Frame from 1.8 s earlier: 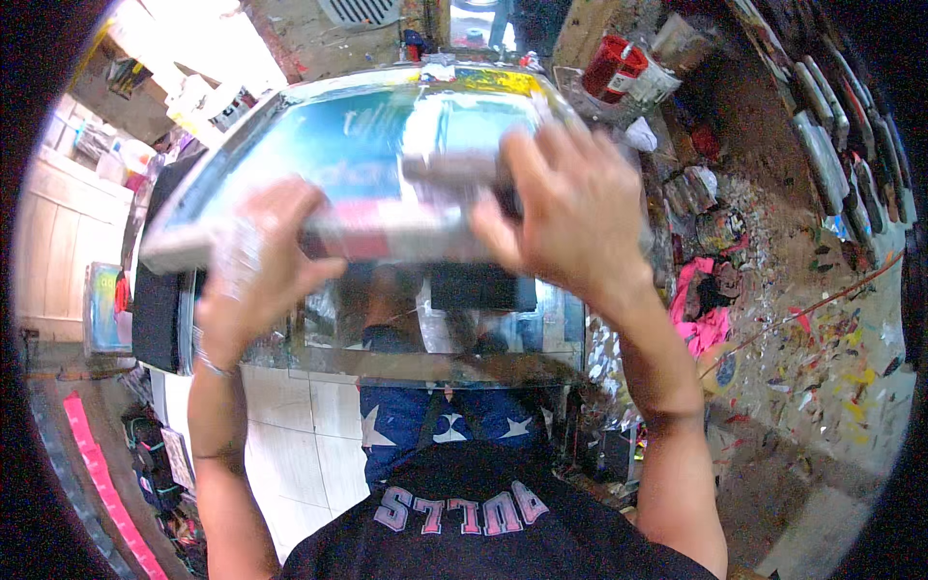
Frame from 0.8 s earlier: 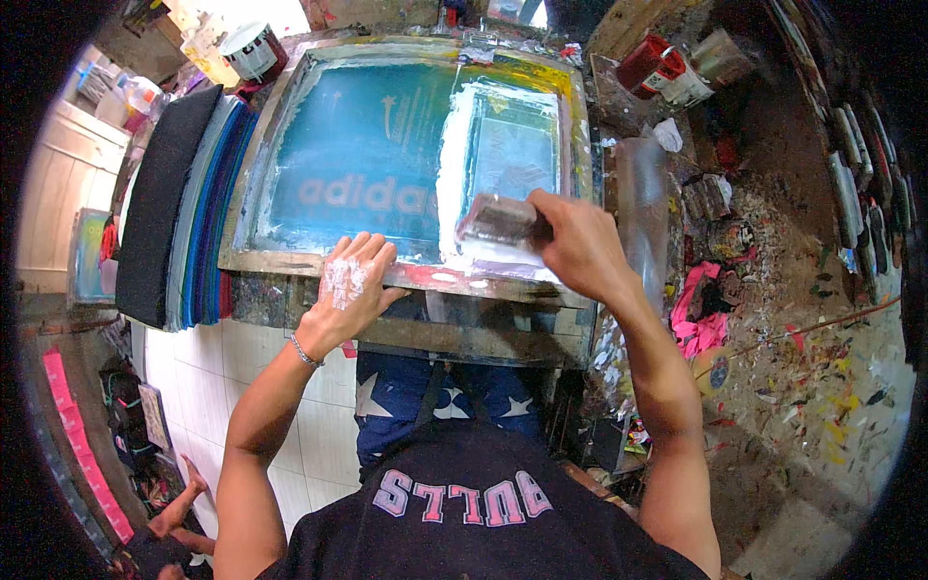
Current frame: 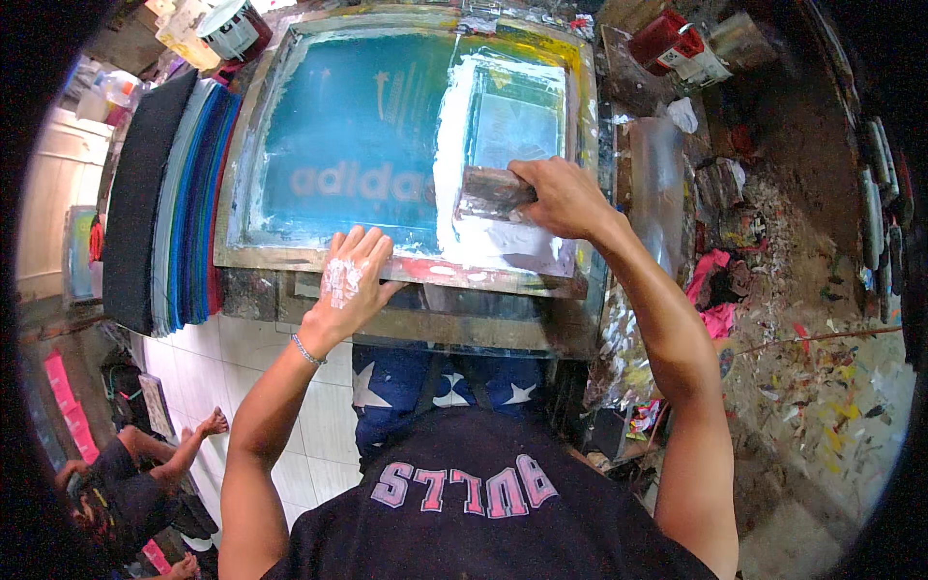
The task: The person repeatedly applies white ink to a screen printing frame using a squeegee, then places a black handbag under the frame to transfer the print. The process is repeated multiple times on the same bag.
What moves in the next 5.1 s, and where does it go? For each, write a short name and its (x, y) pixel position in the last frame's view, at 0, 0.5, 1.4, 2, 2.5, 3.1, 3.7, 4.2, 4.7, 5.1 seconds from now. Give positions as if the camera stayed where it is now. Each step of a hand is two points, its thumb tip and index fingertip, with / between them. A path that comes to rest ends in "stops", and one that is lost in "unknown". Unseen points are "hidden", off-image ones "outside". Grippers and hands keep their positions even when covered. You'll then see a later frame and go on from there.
wooden squeegee: (502, 188) (497, 211) (504, 161) (518, 53) (517, 91) (516, 69) (502, 221) (505, 203) (507, 197) (518, 76)
right hand: (518, 214)/(519, 187) (512, 243)/(504, 212) (517, 197)/(500, 192) (540, 72)/(543, 54) (536, 93)/(535, 83) (538, 69)/(531, 58) (525, 224)/(523, 215) (536, 217)/(528, 200) (525, 205)/(517, 194) (541, 87)/(536, 68)

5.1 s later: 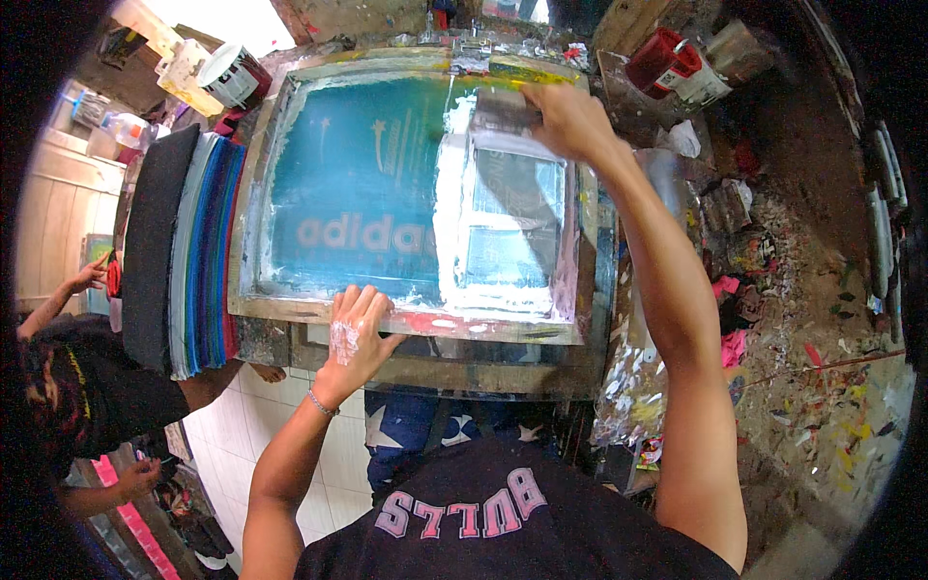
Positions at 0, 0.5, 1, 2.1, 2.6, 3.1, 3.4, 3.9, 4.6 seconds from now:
wooden screen printing frame with blue mesh: (415, 188) (419, 191) (416, 188) (390, 193) (428, 17) (399, 79) (388, 56) (546, 76) outside
wooden squeegee: (513, 113) (502, 222) (511, 113) (517, 240) (537, 148) outside hidden hidden hidden
black fabric handbag: hidden hidden hidden (496, 337) (496, 337) (545, 186) (500, 244) (441, 312) (117, 307)
left hand: (399, 336)/(385, 313) (397, 332)/(385, 309) (401, 332)/(387, 309) (381, 307)/(352, 254) (412, 223)/(406, 224) (487, 172)/(463, 147) (437, 294)/(425, 283) (369, 347)/(371, 322) (68, 259)/(72, 258)
right hand: (536, 124)/(530, 103) (524, 227)/(521, 217) (528, 116)/(519, 106) (542, 268)/(562, 234) outside/(670, 32) (554, 7)/(664, 42) outside/(672, 30) outside/(691, 16) outside

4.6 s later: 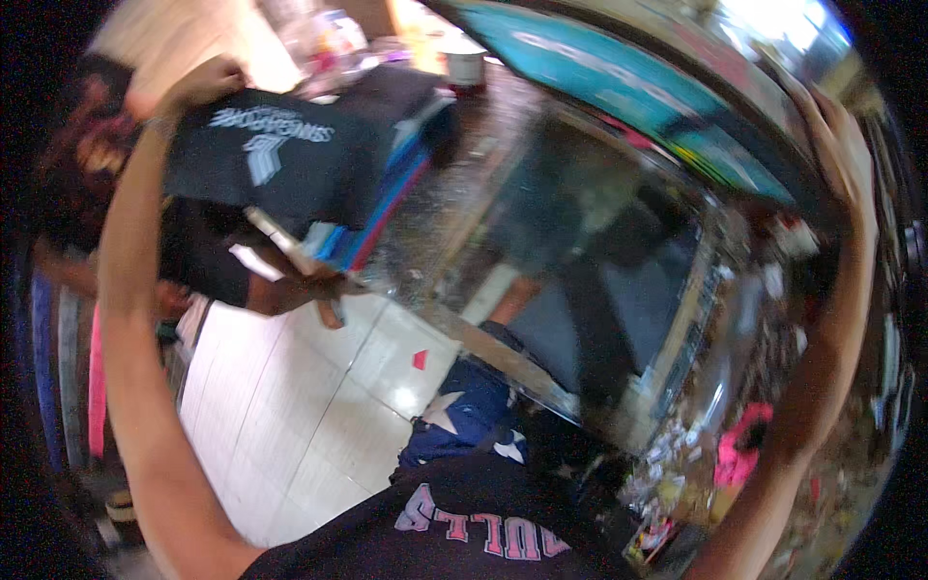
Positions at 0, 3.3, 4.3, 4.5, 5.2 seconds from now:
wooden screen printing frame with blue mesh: (638, 87) (692, 108) (577, 231) stops
wooden squeegee: hidden hidden (629, 296) (615, 332) (662, 202)
black fabric handbag: (394, 99) (628, 290) (590, 373) stops
left hand: (250, 86)/(250, 90) (581, 332)/(607, 270) (524, 341)/(527, 312) (528, 345)/(529, 315) (523, 349)/(522, 316)
right hand: (795, 90)/(806, 89) (780, 44)/(789, 59) (645, 314)/(646, 301) (631, 342)/(631, 331) (678, 214)/(676, 196)

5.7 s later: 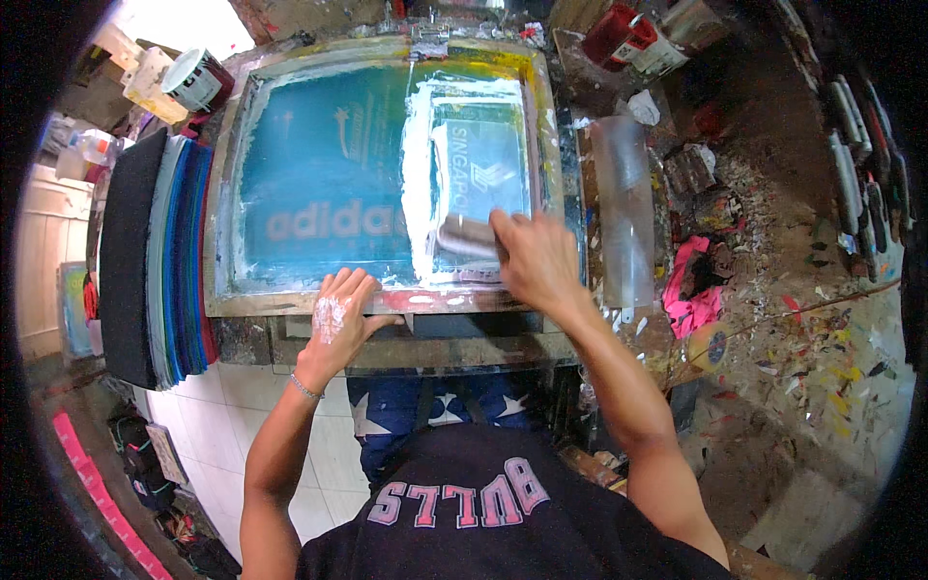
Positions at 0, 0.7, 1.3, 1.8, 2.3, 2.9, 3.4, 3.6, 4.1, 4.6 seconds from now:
wooden screen printing frame with blue mesh: (383, 177) (372, 175) (371, 181) (375, 179) (376, 175) (383, 173) (384, 176) (387, 174) (375, 170) (370, 25)
wooden squeegee: (480, 236) (480, 235) (436, 113) (476, 237) (475, 226) (472, 126) (462, 156) (468, 232) (482, 231) hidden
left hand: (396, 323)/(373, 293) (396, 317)/(376, 290) (392, 326)/(376, 299) (395, 317)/(375, 291) (395, 314)/(372, 288) (393, 323)/(372, 297) (392, 325)/(370, 297) (393, 319)/(372, 292) (390, 309)/(359, 271) (386, 165)/(360, 140)
right hand: (506, 239)/(503, 230) (513, 239)/(504, 226) (465, 112)/(450, 96) (508, 238)/(493, 225) (505, 229)/(495, 216) (496, 133)/(488, 120) (489, 161)/(485, 151) (495, 233)/(488, 224) (503, 245)/(508, 210) outside

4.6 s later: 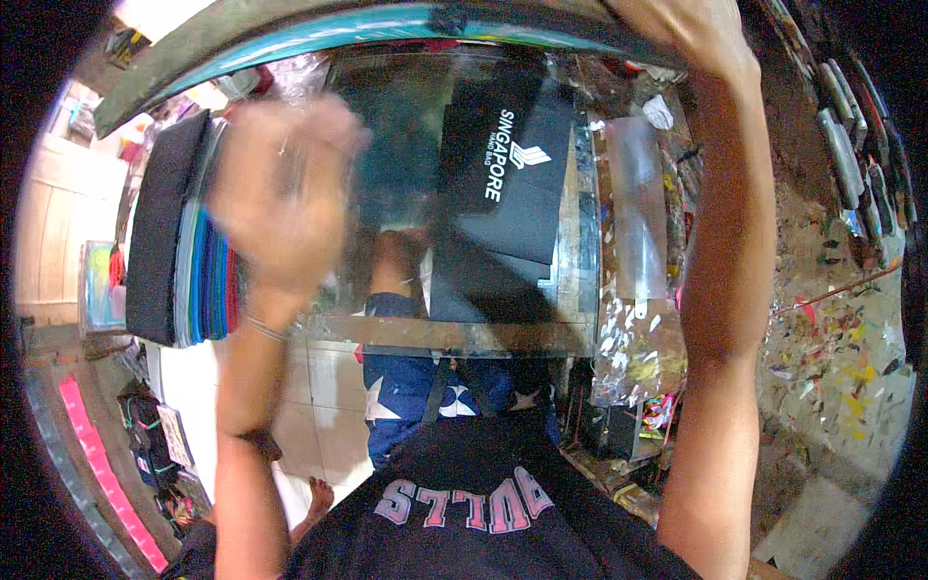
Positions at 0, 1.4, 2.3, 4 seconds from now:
wooden screen printing frame with blue mesh: (399, 22) hidden outside hidden
black fabric handbag: (500, 196) (413, 251) (151, 288) hidden
black fabric handbag: (160, 225) (160, 225) (160, 225) (494, 183)
left hand: (409, 133)/(388, 112) (316, 289)/(315, 287) (46, 266)/(44, 253) (461, 240)/(452, 176)

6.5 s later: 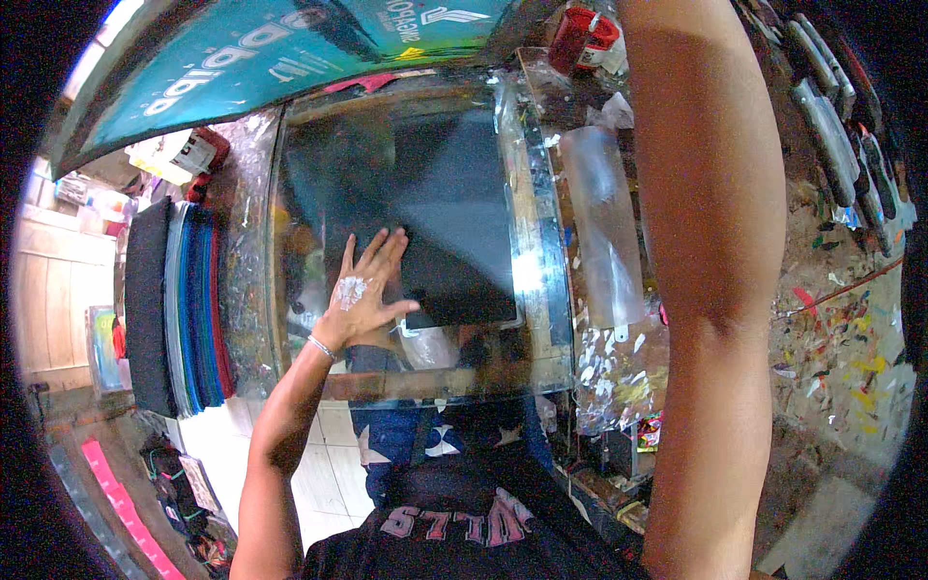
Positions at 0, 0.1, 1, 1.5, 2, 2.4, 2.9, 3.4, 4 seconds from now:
wooden squeegee: hidden hidden (443, 254) (443, 193) (435, 135) (452, 259) (417, 171) (452, 275) (436, 198)
left hand: (416, 303)/(395, 229) (393, 266)/(330, 187) (368, 353)/(352, 324) (366, 356)/(352, 330) (365, 360)/(350, 338) (367, 358)/(351, 332) (365, 361)/(349, 336) (369, 352)/(349, 331) (370, 355)/(348, 334)

